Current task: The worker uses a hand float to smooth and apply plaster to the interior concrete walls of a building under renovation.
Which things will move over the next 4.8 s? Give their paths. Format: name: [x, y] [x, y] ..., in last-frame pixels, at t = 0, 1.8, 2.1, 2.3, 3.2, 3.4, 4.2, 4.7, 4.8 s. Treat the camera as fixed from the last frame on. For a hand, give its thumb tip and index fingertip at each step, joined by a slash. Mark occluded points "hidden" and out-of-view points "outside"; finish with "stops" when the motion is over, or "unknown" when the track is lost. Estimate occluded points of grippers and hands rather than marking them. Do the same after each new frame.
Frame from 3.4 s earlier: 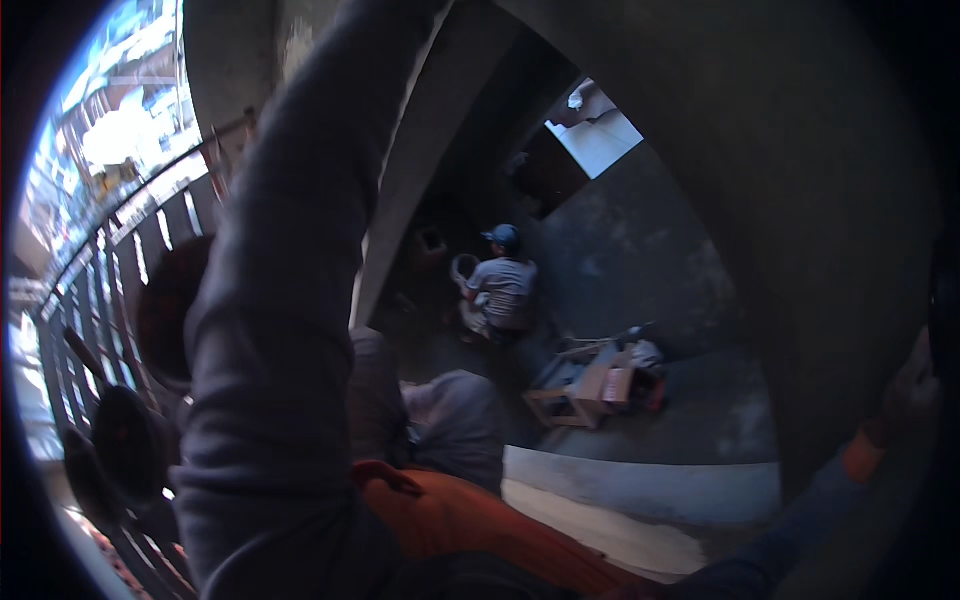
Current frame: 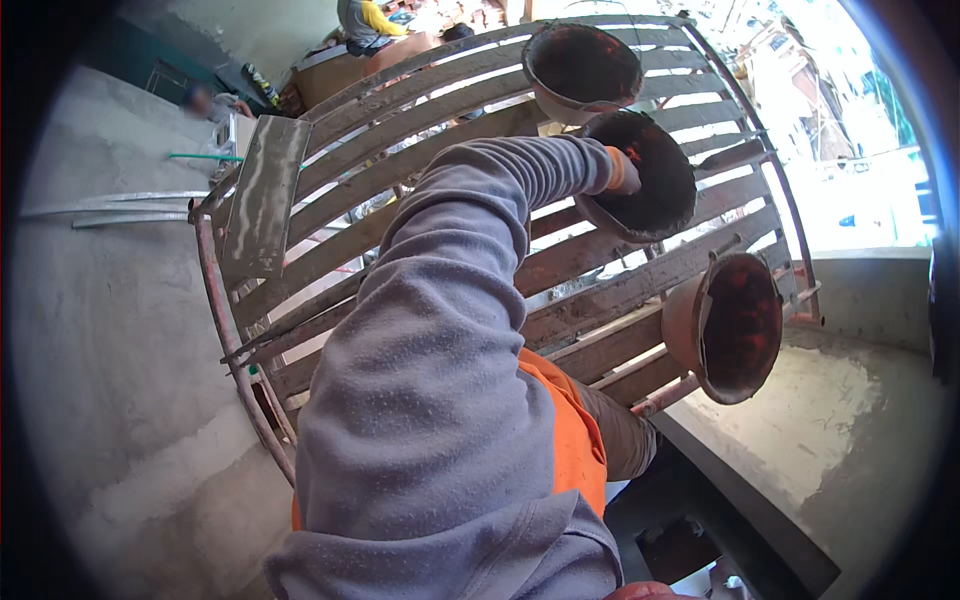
narrow plastering hand float: hidden [634, 126] [705, 146] [749, 201] outside outside outside outside outside
left hand: [616, 187]/[619, 184] [661, 126]/[669, 122] [714, 111]/[729, 105] [748, 152]/[775, 160] outside/[796, 585] outside/[812, 585] outside [810, 599]/[829, 574] [814, 596]/[831, 574]

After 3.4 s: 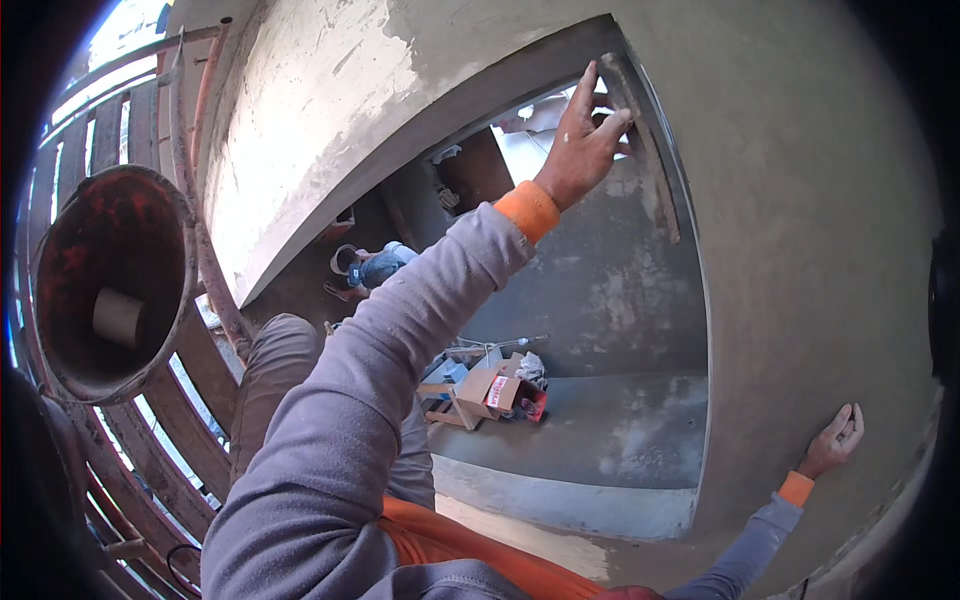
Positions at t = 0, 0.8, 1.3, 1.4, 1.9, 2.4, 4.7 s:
narrow plastering hand float: [642, 144] [648, 207] [658, 111] [654, 108] [639, 119] [629, 117] [612, 162]
left hand: [624, 113]/[595, 64] [641, 176]/[639, 120] [635, 78]/[597, 34] [629, 69]/[597, 30] [616, 82]/[592, 49] [613, 84]/[580, 45] [615, 113]/[613, 76]

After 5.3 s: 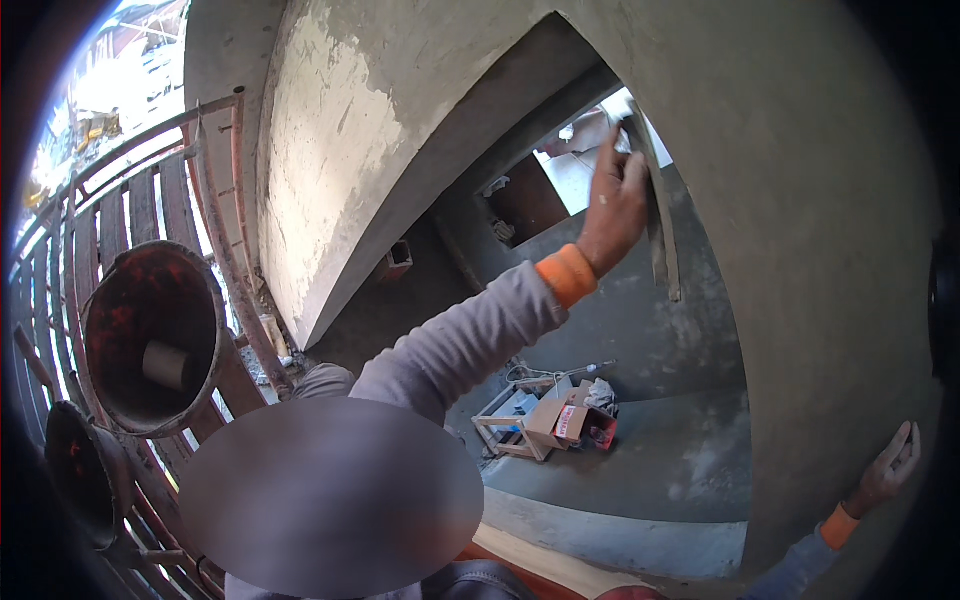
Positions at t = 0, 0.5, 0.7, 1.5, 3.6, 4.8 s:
narrow plastering hand float: [655, 195] [667, 181] [636, 123] [618, 93] [595, 177] [629, 108]
left hand: [639, 153]/[614, 121] [645, 136]/[631, 96] [603, 89]/[565, 44] [580, 57]/[547, 16] [566, 120]/[538, 65] [604, 76]/[583, 32]
right hand: [907, 431]/[915, 423] [906, 431]/[914, 424] [905, 431]/[913, 424] [908, 425]/[915, 421] [907, 415]/[913, 415] [910, 412]/[915, 412]

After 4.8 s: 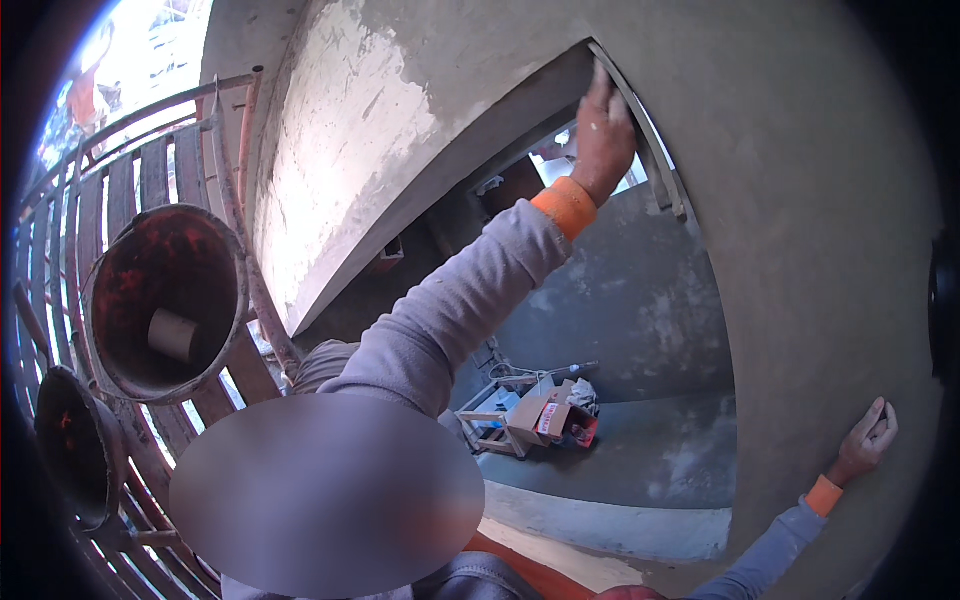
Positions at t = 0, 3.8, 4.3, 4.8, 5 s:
narrow plastering hand float: [643, 127] [694, 309] [598, 316] [512, 376] [467, 345]
left hand: [626, 99]/[612, 59] [678, 265]/[681, 221] [601, 275]/[582, 225] [479, 348]/[483, 264] [413, 416]/[410, 350]

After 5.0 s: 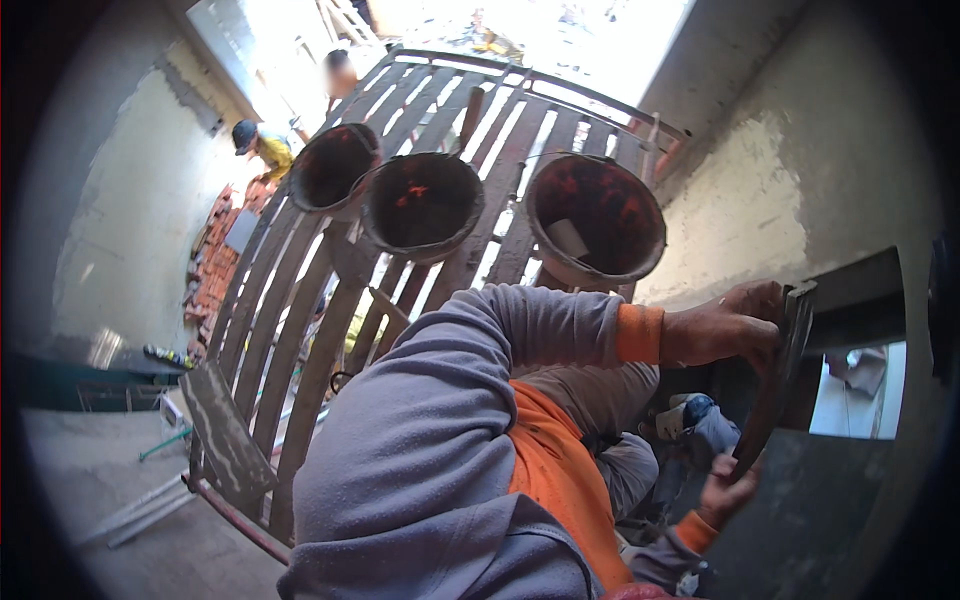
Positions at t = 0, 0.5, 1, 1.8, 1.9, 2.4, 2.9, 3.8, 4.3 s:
narrow plastering hand float: [775, 379] [720, 387] [700, 380] [654, 257] [632, 245] [455, 206] [456, 220] [457, 212] [464, 223]
left hand: [779, 345]/[787, 326] [702, 345]/[737, 327] [632, 356]/[655, 334] [333, 273]/[318, 269] [345, 277]/[331, 272] [346, 287]/[334, 277] stops
right hand: [765, 458]/[756, 442] [715, 409]/[695, 382] [707, 409]/[688, 386] [665, 258]/[650, 255] [634, 227]/[618, 229] [459, 199]/[471, 187] [453, 215]/[460, 205] [455, 215]/[462, 205] [465, 216]/[472, 213]

